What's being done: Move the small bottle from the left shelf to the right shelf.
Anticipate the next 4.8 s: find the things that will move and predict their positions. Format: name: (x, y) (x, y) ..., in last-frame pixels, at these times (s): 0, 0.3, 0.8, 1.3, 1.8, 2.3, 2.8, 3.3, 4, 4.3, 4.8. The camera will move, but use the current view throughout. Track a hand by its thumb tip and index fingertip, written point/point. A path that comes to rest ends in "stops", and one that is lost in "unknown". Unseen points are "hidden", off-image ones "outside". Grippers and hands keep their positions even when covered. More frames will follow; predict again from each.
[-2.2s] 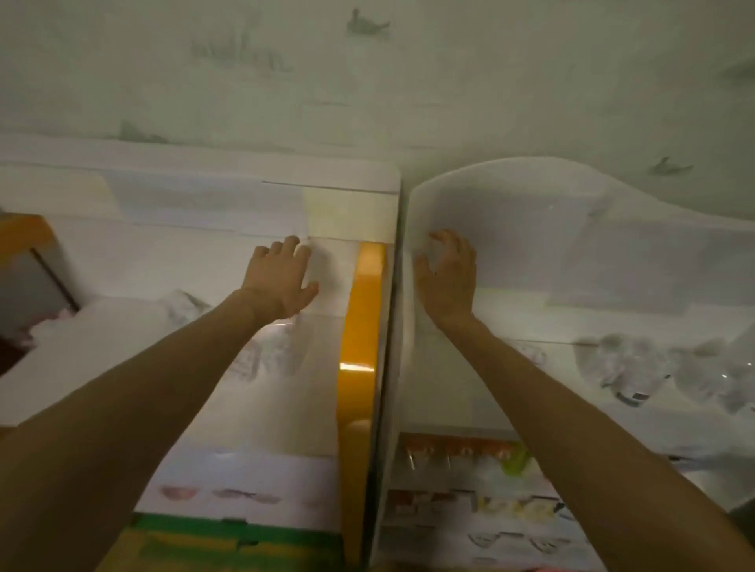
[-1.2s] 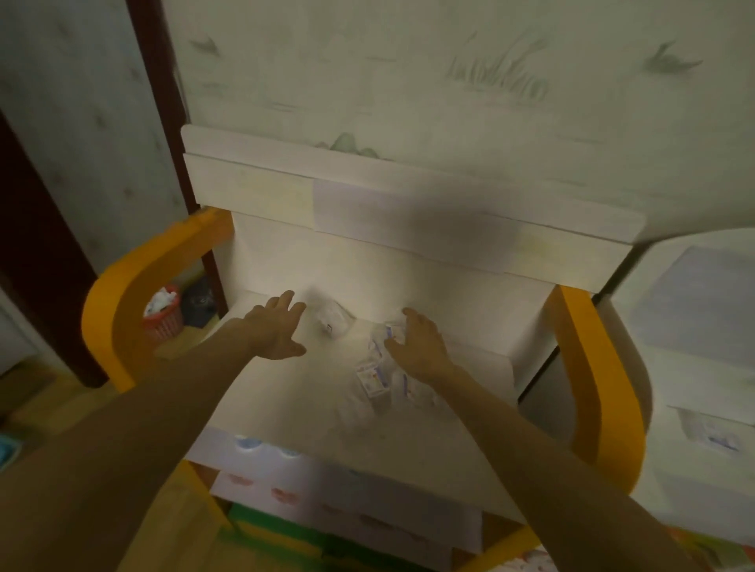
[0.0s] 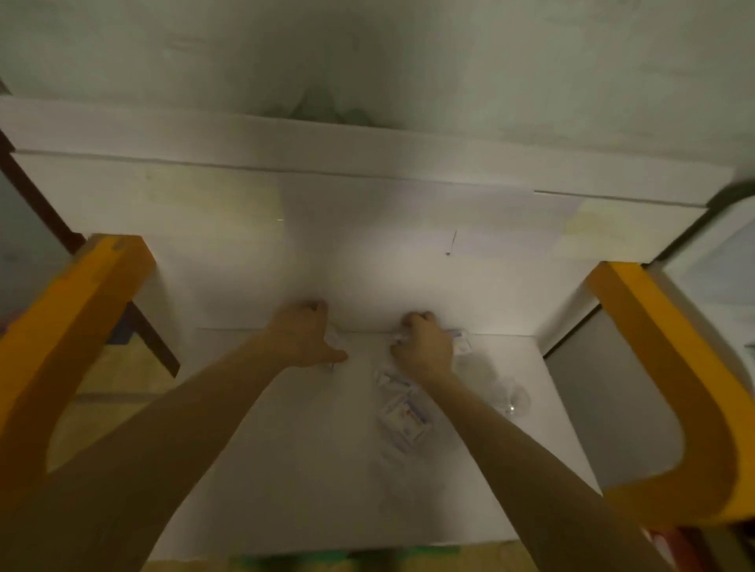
small clear plastic bottle: (333, 346) (330, 337) (369, 327) (533, 369) outside outside outside outside outside stops
small white box with blue label: (402, 336) (410, 327) (459, 334) (687, 432) outside outside outside outside outside outside outside
left hand: (349, 355)/(321, 303) (333, 360)/(317, 321) (369, 364)/(376, 297) (546, 434)/(553, 344) outside outside outside outside outside outside (700, 412)/(683, 375)
right hand: (396, 347)/(404, 326) (402, 341)/(415, 310) (439, 335)/(469, 304) (685, 440)/(729, 409) outside outside outside outside outside outside outside

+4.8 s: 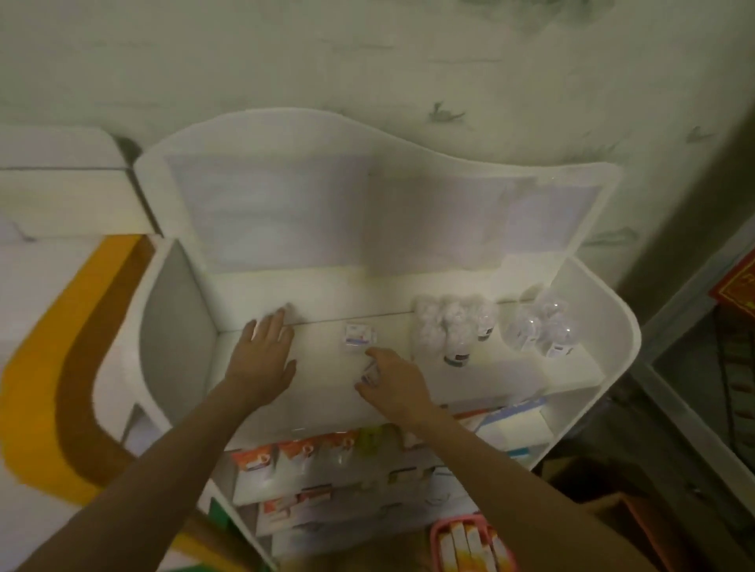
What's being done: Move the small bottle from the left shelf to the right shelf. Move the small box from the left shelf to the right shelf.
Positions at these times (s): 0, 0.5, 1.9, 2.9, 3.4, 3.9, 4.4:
small white box with blue label: (372, 374) (342, 365) (345, 376) stops
left hand: (284, 378)/(274, 344) (263, 357)/(253, 323) outside outside outside outside outside
right hand: (355, 383)/(366, 351) (327, 376)/(338, 344) (107, 521)/(172, 437) outside outside outside outside

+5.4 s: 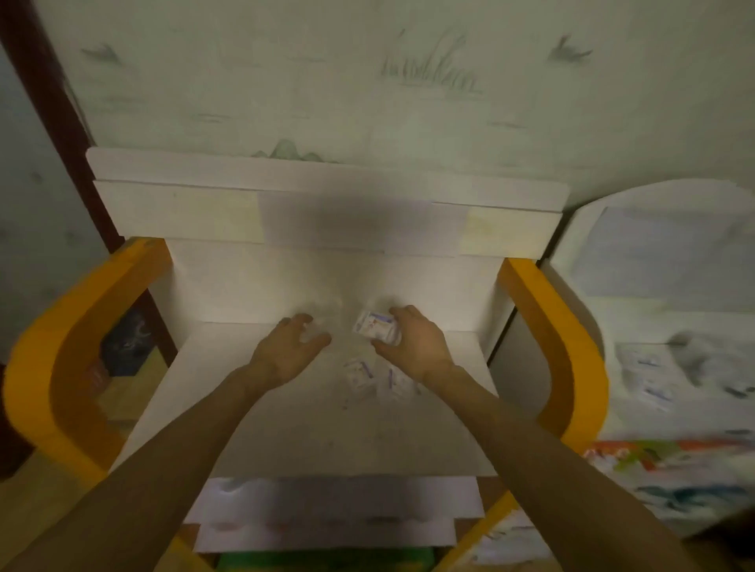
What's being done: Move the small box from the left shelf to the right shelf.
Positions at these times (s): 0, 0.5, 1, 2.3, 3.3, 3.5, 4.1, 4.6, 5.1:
small clear plastic bottle: (319, 321) (402, 383) (582, 451) outside (743, 395) (733, 387) stops
small white box with blue label: (377, 326) (448, 418) (650, 515) outside outside outside outside (675, 405) (637, 379)
left hand: (329, 333)/(312, 317) (398, 380)/(402, 386) (589, 434)/(581, 441) outside (747, 372)/(725, 382) (737, 384)/(719, 394) (708, 404)/(672, 384) (631, 414)/(601, 384) (614, 393)/(591, 368)
right hand: (374, 341)/(392, 309) (446, 437)/(465, 387) (646, 534)/(676, 494) outside outside outside outside (682, 414)/(675, 393) (642, 390)/(639, 369)

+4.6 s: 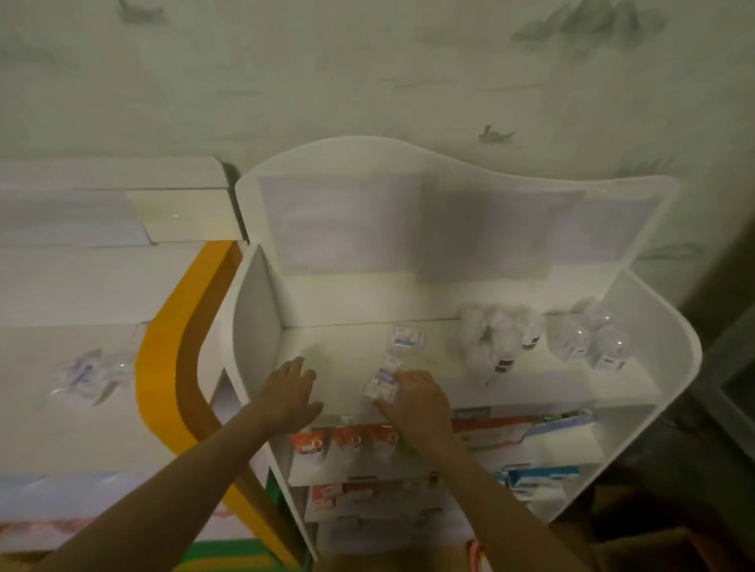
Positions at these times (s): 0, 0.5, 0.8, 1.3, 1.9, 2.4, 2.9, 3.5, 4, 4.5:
small white box with blue label: (382, 387) (377, 360) stops
small white box with blue label: (72, 372) (72, 372) (72, 372) (72, 372) (72, 372) (72, 372) (72, 372) (64, 375) (19, 391) (77, 495)
small white box with blue label: (93, 380) (93, 380) (93, 380) (93, 380) (93, 380) (93, 380) (93, 380) (82, 385) (63, 445) outside
left hand: (325, 399)/(315, 369) (335, 377)/(333, 352) (334, 371)/(334, 345) (302, 387)/(312, 354) (71, 457)/(81, 396) outside (7, 420)/(10, 368) (44, 395)/(54, 360) outside outside/(54, 464)
right hand: (373, 396)/(392, 374) (373, 371)/(383, 349) (368, 377)/(389, 355) (367, 415)/(394, 383) (146, 443)/(148, 410) (32, 445)/(35, 404) (31, 413)/(83, 396) (41, 403)/(84, 389) (17, 473)/(75, 434) outside

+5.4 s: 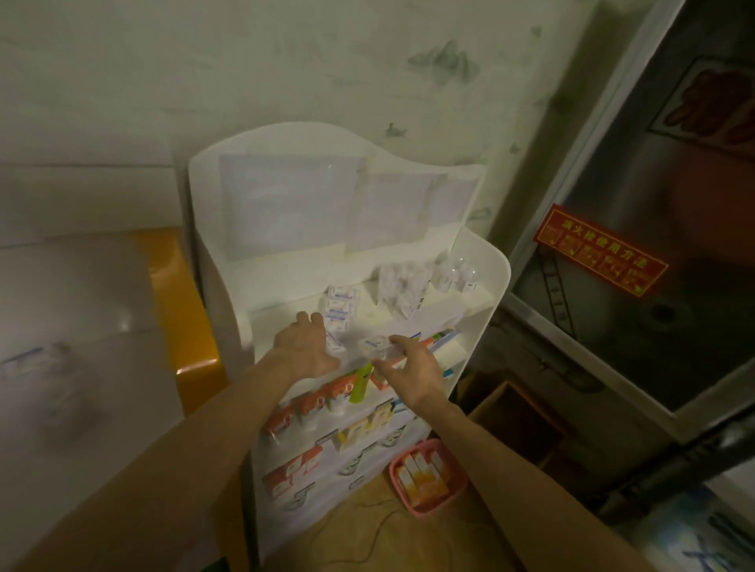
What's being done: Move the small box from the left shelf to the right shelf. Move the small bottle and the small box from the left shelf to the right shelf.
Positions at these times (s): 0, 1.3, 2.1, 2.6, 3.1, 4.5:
small white box with blue label: (334, 346) (338, 314) stops
small white box with blue label: (379, 348) (365, 313) stops
small white box with blue label: (26, 362) (26, 362) (26, 362) (26, 362) (26, 362) (92, 211)
round clear plastic jar: (61, 413) (61, 413) (61, 413) (61, 413) (61, 413) (160, 246)
left hand: (341, 362)/(318, 325) (321, 290)/(297, 285) (265, 232)/(252, 242) (33, 306)/(16, 293) outside (104, 226)/(67, 198)
right hand: (374, 357)/(393, 337) (368, 308)/(368, 303) (326, 265)/(324, 260) (218, 258)/(213, 249) (11, 414)/(69, 348) (127, 255)/(178, 213)

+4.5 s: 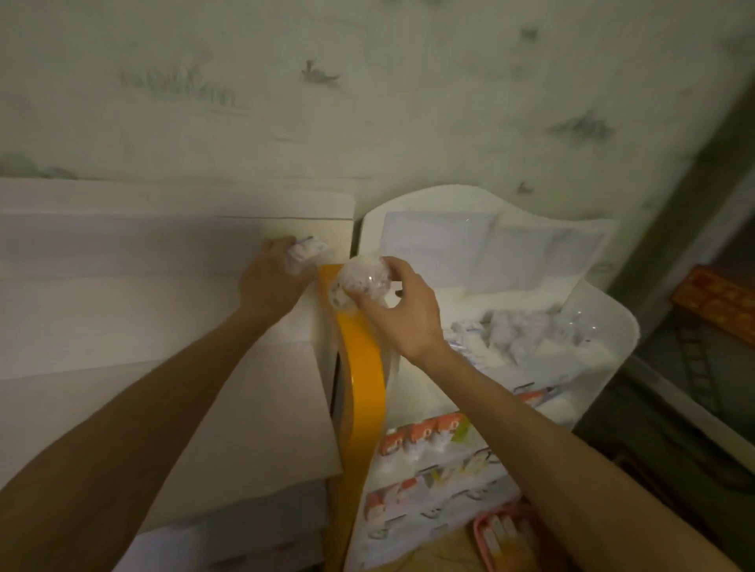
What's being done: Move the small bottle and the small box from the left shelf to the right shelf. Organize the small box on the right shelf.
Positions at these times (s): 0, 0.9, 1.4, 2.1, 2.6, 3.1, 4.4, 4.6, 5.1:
small white box with blue label: (457, 352) (457, 352) (457, 352) (457, 352) (457, 352) (457, 352) (448, 346) (441, 347) (434, 350)
small white box with blue label: (486, 351) (486, 351) (486, 351) (486, 351) (486, 351) (486, 351) (469, 349) (464, 351) (461, 351)
small white box with blue label: (306, 252) (432, 341) (421, 336) stops
round clear plastic jar: (362, 283) (537, 376) (538, 352) (584, 337) (594, 330) (594, 324) (587, 330) stops
left hand: (318, 264)/(295, 243) (444, 368)/(423, 337) (443, 356)/(421, 332) (546, 323)/(530, 311) (569, 330)/(556, 314) (553, 324)/(542, 308) (437, 348)/(419, 333) (440, 364)/(420, 344) (434, 369)/(414, 350)
right hand: (352, 289)/(379, 260) (530, 382)/(546, 365) (531, 353)/(546, 346) (584, 326)/(586, 326) (589, 334)/(598, 326) (585, 330)/(592, 314) (462, 363)/(457, 345) (452, 367)/(455, 346) (453, 369)/(458, 346)

